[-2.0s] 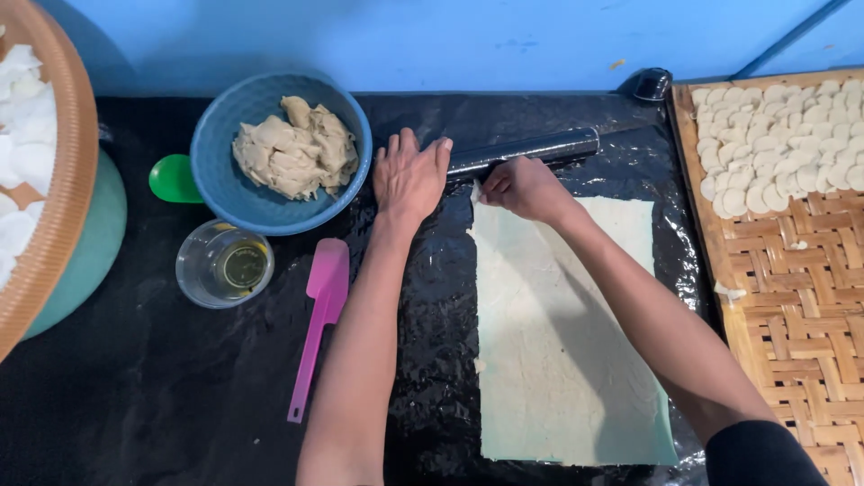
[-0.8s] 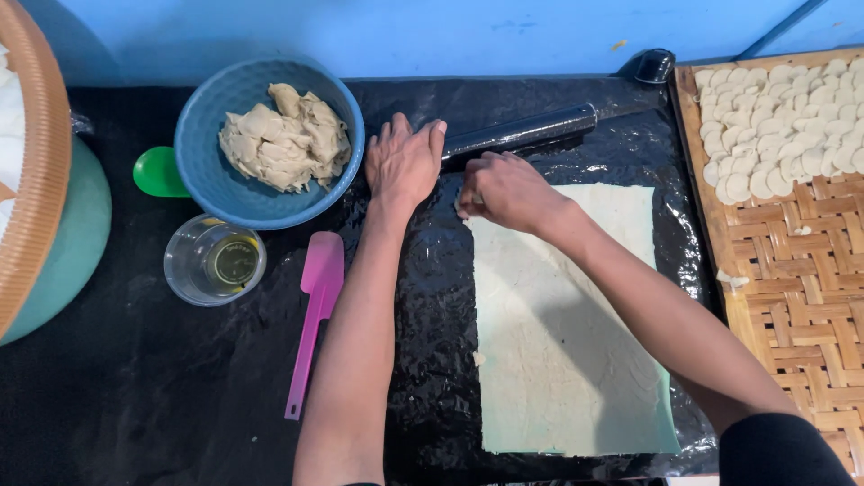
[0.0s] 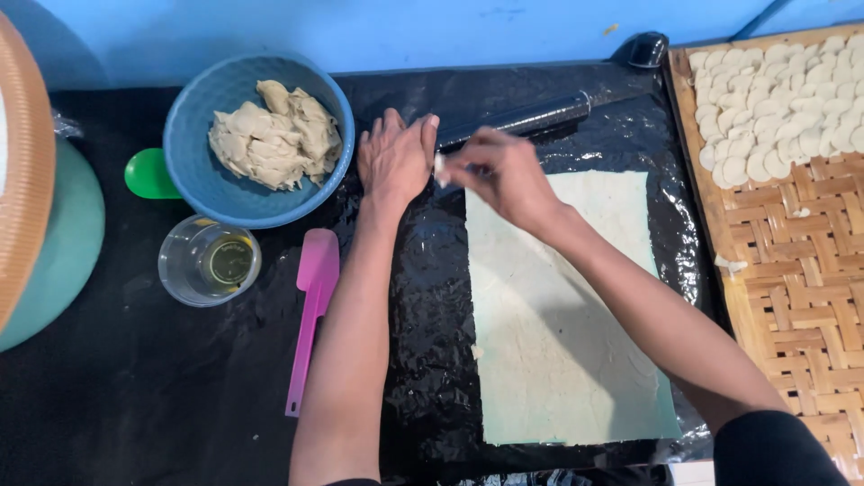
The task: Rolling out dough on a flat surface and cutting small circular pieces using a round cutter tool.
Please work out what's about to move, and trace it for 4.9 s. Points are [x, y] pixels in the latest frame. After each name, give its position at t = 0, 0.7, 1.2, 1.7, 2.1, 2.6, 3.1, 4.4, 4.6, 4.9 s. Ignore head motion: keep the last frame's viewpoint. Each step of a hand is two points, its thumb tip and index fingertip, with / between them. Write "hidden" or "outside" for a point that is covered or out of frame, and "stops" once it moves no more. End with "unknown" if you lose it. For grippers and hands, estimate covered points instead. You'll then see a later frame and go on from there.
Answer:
black rolling pin: [483, 130] [483, 134] [491, 137] [455, 120] [443, 134] stops
small black round cutter: [648, 50] [648, 50] [648, 50] [648, 50] [598, 27] [614, 5] [623, 28] [571, 172] [504, 178] [476, 174]
left hand: [433, 123]/[429, 123] [436, 133]/[424, 131] [439, 132]/[430, 136] [418, 150]/[401, 136] [445, 180]/[442, 178] [445, 181]/[441, 185] [453, 183]/[451, 180] [450, 172]/[449, 169] stops
right hand: [446, 178]/[449, 166] [269, 126]/[278, 117] [292, 163]/[278, 145] [620, 19]/outside [569, 41]/[610, 8] [587, 13]/[618, 3] [598, 44]/[642, 5] [556, 175]/[580, 151] [486, 203]/[510, 164] [464, 198]/[491, 173]

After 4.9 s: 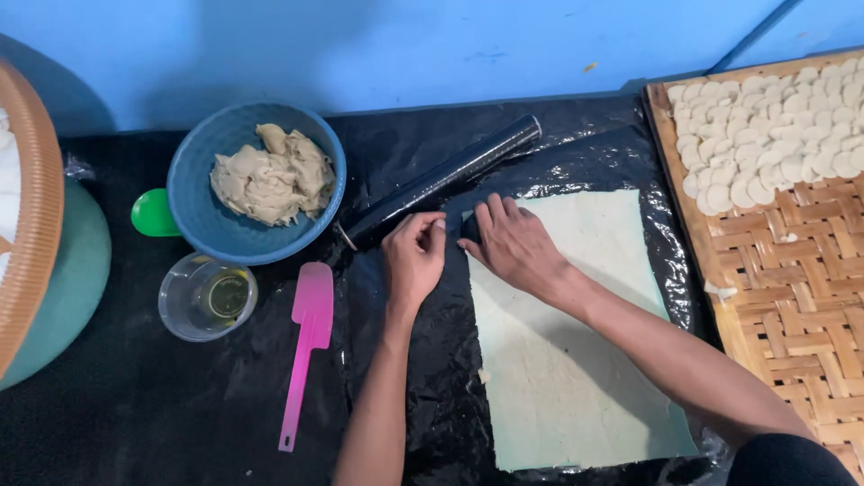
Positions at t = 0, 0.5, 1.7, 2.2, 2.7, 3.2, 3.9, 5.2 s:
small black round cutter: [473, 227] [470, 225] [502, 223] [496, 222] [501, 217] [548, 215] [530, 212] [560, 209]
right hand: [461, 246]/[487, 221] [461, 238]/[488, 223] [496, 238]/[525, 211] [488, 229]/[515, 212] [491, 222]/[521, 203] [534, 230]/[564, 210] [520, 221]/[548, 207] [548, 220]/[577, 209]

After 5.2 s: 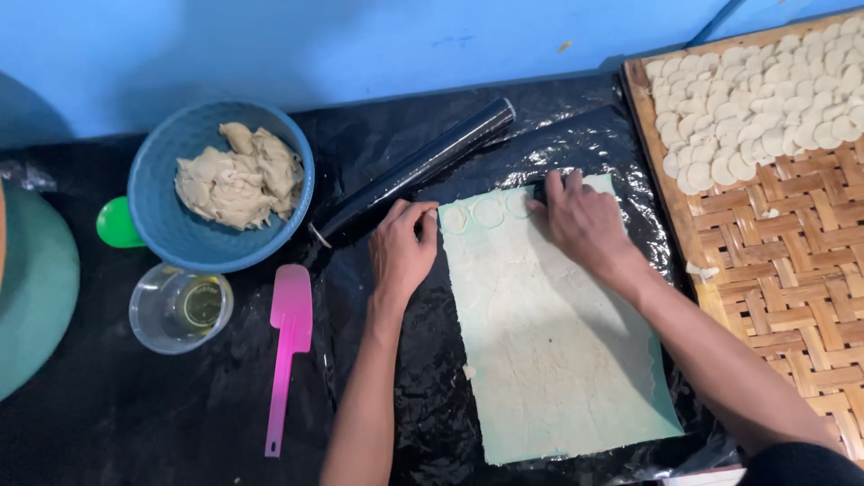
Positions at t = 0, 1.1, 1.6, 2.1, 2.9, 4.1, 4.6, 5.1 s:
small black round cutter: [541, 193] [565, 184] [632, 157] [601, 185] [551, 205] [462, 241] [477, 249] [474, 250]
right hand: [530, 204]/[560, 192] [554, 190]/[589, 189] [604, 169]/[634, 166] [588, 198]/[619, 177] [536, 221]/[563, 200] [450, 262]/[472, 239] [465, 265]/[487, 237] [465, 261]/[488, 234]

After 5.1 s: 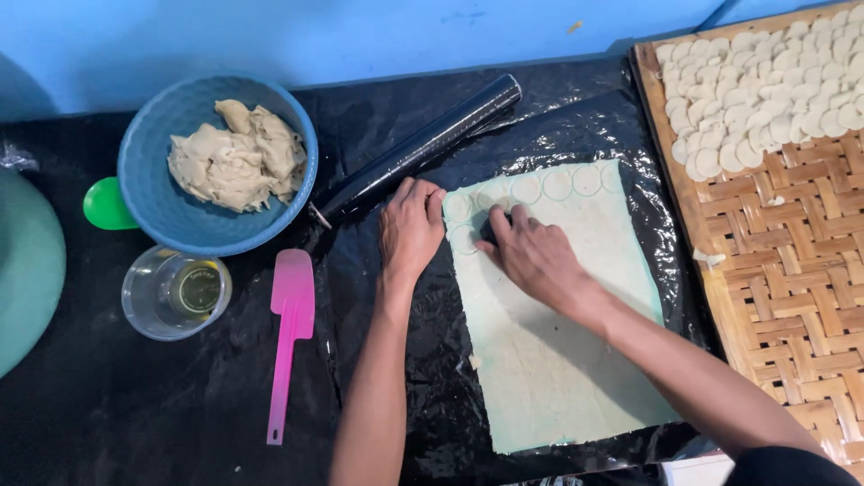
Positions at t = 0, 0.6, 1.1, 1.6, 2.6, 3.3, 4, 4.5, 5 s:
small black round cutter: [490, 231] [537, 223] [518, 219] [517, 219] [549, 212] [598, 202] [578, 200] [626, 190] [602, 188]
right hand: [481, 241]/[504, 214] [524, 240]/[545, 207] [512, 227]/[541, 205] [512, 230]/[535, 200] [539, 220]/[566, 202] [584, 209]/[614, 192] [563, 212]/[598, 197] [613, 195]/[645, 177] [594, 193]/[628, 187]

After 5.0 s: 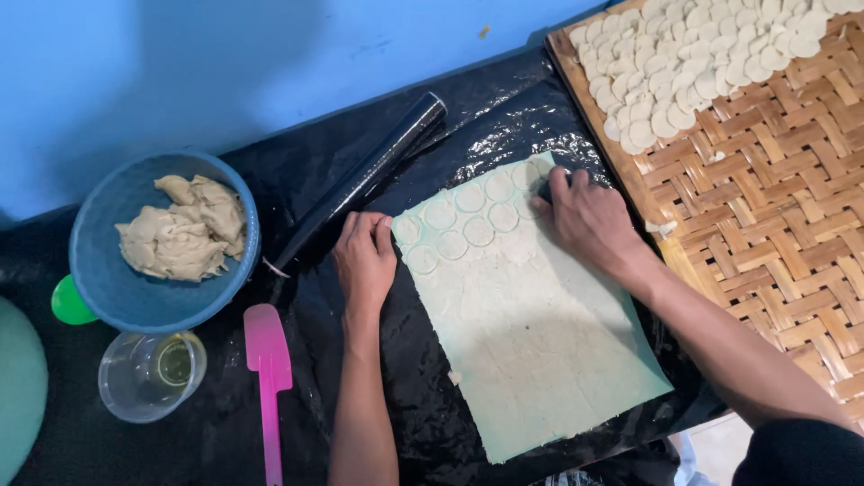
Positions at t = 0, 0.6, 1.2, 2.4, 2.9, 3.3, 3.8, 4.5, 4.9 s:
black rolling pin: [355, 184] [355, 184] [355, 184] [355, 184] [355, 184] [355, 184] [341, 200] [333, 183] [333, 183]
small black round cutter: [545, 190] [559, 186] [423, 288] [461, 276] [457, 275] [499, 333] [576, 432] [487, 235] [473, 232]
rolled rectangular dough sheet: [525, 308] [525, 308] [525, 308] [525, 308] [525, 308] [525, 308] [514, 301] [517, 283] [517, 283]
left hand: [388, 218]/[385, 223] [389, 218]/[386, 222] [383, 218]/[380, 224] [386, 217]/[383, 222] [387, 218]/[384, 223] [384, 210]/[381, 215] [378, 204]/[376, 200] [379, 189]/[378, 194] [377, 191]/[377, 197]
right hand: [538, 197]/[570, 185] [540, 196]/[571, 184] [418, 307]/[432, 272] [451, 293]/[467, 260] [447, 290]/[464, 262] [485, 350]/[510, 326] [567, 443]/[587, 409] [476, 256]/[496, 221] [465, 244]/[492, 221]

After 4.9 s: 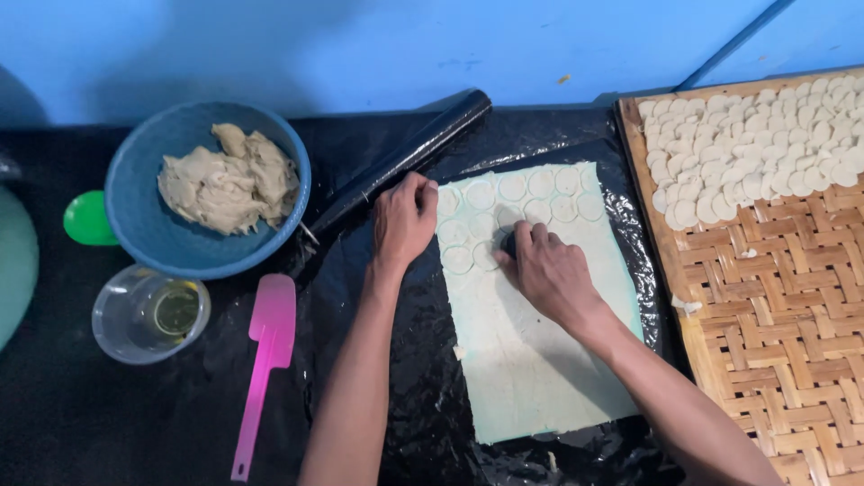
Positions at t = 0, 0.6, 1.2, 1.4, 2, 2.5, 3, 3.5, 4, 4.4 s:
small black round cutter: [508, 244] [509, 238] [546, 239] [535, 234] [537, 234] [581, 236] [566, 224] [574, 221] [599, 223] [594, 218]
right hand: [498, 253]/[527, 238] [497, 249]/[524, 230] [533, 254]/[557, 223] [524, 244]/[553, 229] [524, 241]/[552, 225] [567, 244]/[594, 221] [553, 227]/[586, 224] [570, 226]/[593, 220] [586, 231]/[618, 218] [584, 226]/[613, 217]

